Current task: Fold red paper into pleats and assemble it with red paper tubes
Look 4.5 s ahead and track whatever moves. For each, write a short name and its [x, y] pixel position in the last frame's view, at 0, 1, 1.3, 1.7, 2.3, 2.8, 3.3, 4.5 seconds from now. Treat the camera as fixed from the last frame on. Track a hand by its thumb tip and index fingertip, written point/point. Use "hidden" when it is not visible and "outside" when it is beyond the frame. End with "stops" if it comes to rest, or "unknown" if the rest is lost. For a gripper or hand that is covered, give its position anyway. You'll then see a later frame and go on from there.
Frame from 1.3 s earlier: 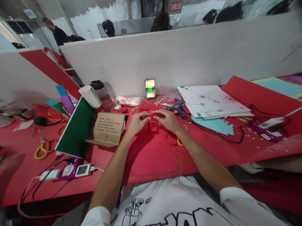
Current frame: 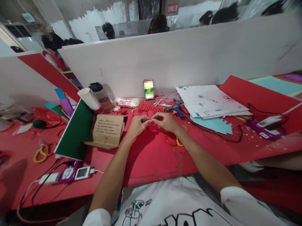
left hand: [152, 120]/[151, 123] [151, 118]/[150, 118] [151, 119]/[151, 117] [150, 118]/[151, 119] [147, 120]/[148, 121] [151, 118]/[151, 119] [153, 118]/[154, 115] [152, 120]/[151, 124]
right hand: [152, 120]/[152, 121] [153, 119]/[151, 117] [152, 118]/[151, 117] [153, 118]/[150, 117] [152, 119]/[150, 120] [154, 119]/[152, 117] [155, 115]/[155, 114] [153, 119]/[152, 119]

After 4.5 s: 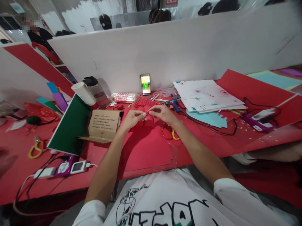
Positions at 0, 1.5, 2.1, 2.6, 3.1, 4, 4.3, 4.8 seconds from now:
left hand: [147, 114]/[147, 118] [148, 113]/[147, 116] [149, 115]/[149, 110] [148, 112]/[147, 113] [148, 113]/[145, 114] [147, 113]/[144, 112] [147, 113]/[145, 113] [148, 116]/[146, 116]
right hand: [148, 113]/[147, 113] [148, 112]/[147, 114] [151, 109]/[149, 109] [151, 108]/[149, 107] [149, 110]/[148, 111] [147, 113]/[147, 110] stops

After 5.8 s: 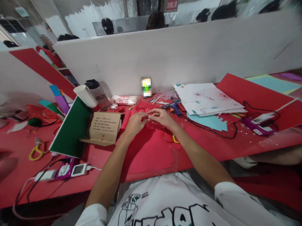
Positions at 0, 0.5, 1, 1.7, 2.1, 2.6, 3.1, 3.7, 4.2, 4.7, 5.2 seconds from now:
red pleated paper strip: [148, 116] [147, 114] [147, 110] [149, 104] [147, 105] [138, 101] [141, 98] [143, 104] [143, 104] [142, 107] [142, 108]
left hand: [149, 120]/[149, 118] [149, 118]/[146, 115] [137, 109]/[135, 108] [129, 105]/[128, 107] [129, 106]/[125, 102] [127, 105]/[123, 100] [130, 107]/[127, 102] [144, 118]/[144, 115] [145, 122]/[144, 120] stops
right hand: [149, 117]/[147, 115] [148, 115]/[148, 113] [157, 109]/[155, 107] [168, 102]/[165, 99] [164, 106]/[163, 101] [145, 95]/[145, 92] [151, 96]/[151, 95] [147, 111]/[144, 107] [147, 100]/[145, 100] [147, 113]/[146, 111] [145, 114]/[145, 113]

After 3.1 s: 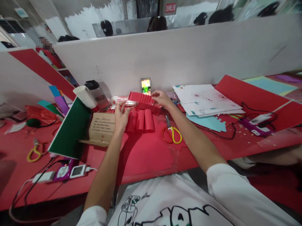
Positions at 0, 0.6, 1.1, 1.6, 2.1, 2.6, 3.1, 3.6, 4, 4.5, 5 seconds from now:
red pleated paper strip: [141, 99] [143, 104] [142, 104] [141, 107] [140, 108] [142, 108] [147, 109] [144, 107] [150, 106] stops
red paper tube: [133, 121] [133, 121] [133, 121] [133, 121] [133, 121] hidden hidden hidden hidden hidden [138, 124]
red paper tube: [141, 121] [141, 121] [141, 121] [141, 121] [141, 121] [141, 121] [141, 121] [141, 121] [141, 121] [141, 121] [149, 126]
red paper tube: [149, 121] [149, 121] [149, 121] [149, 121] [149, 121] [149, 121] [149, 121] [149, 121] [149, 121] [149, 121] [159, 128]
left hand: [130, 108]/[126, 103] [144, 119]/[144, 116] [144, 123]/[143, 121] [143, 123]/[143, 122] [143, 123]/[143, 122] [143, 123]/[143, 122] [143, 122]/[143, 121] [143, 122]/[142, 121] [144, 122]/[144, 118] [144, 128]/[146, 121] [139, 125]/[139, 119]
right hand: [151, 97]/[150, 96] [147, 112]/[144, 108] [147, 101]/[145, 101] [147, 114]/[145, 112] [145, 115]/[145, 113] [146, 116]/[145, 114] [142, 108]/[142, 103] [141, 112]/[136, 100] [164, 101]/[164, 98] [153, 135]/[145, 119] [149, 138]/[145, 126]

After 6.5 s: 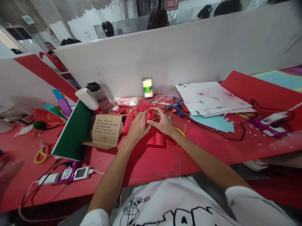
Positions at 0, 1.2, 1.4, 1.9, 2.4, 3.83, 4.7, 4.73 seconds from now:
red paper tube: [149, 117] [150, 117] [152, 117] [151, 118] [148, 119] [141, 123] [139, 129] [139, 129]
left hand: [150, 123]/[149, 112] [151, 123]/[145, 113] [152, 125]/[149, 114] [145, 124]/[146, 115] [149, 124]/[148, 116] [145, 126]/[140, 117] [135, 115]/[133, 111] [134, 113]/[132, 110]
right hand: [147, 121]/[149, 109] [153, 116]/[153, 112] [151, 120]/[150, 110] [150, 123]/[147, 115] [151, 128]/[152, 107] [135, 100]/[135, 99] [141, 102]/[137, 99] [140, 101]/[137, 99]

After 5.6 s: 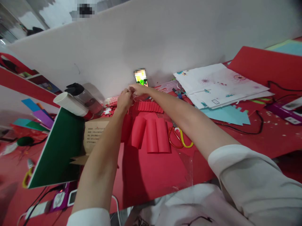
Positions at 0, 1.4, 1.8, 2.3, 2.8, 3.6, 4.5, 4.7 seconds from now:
brown cardboard box: [96, 139] [96, 139] [96, 139] [105, 141] stops
left hand: [132, 96]/[133, 96] [133, 99]/[138, 97] [128, 92]/[130, 92] [116, 96]/[115, 97] [116, 94]/[116, 95] [120, 94]/[119, 93] [111, 101]/[115, 99] [111, 105]/[112, 104]
right hand: [135, 94]/[130, 93] [134, 91]/[133, 94] [131, 99]/[128, 92] [133, 96]/[129, 96] [127, 103]/[122, 96] [121, 97]/[122, 101] [124, 99]/[124, 100] [134, 104]/[133, 102]

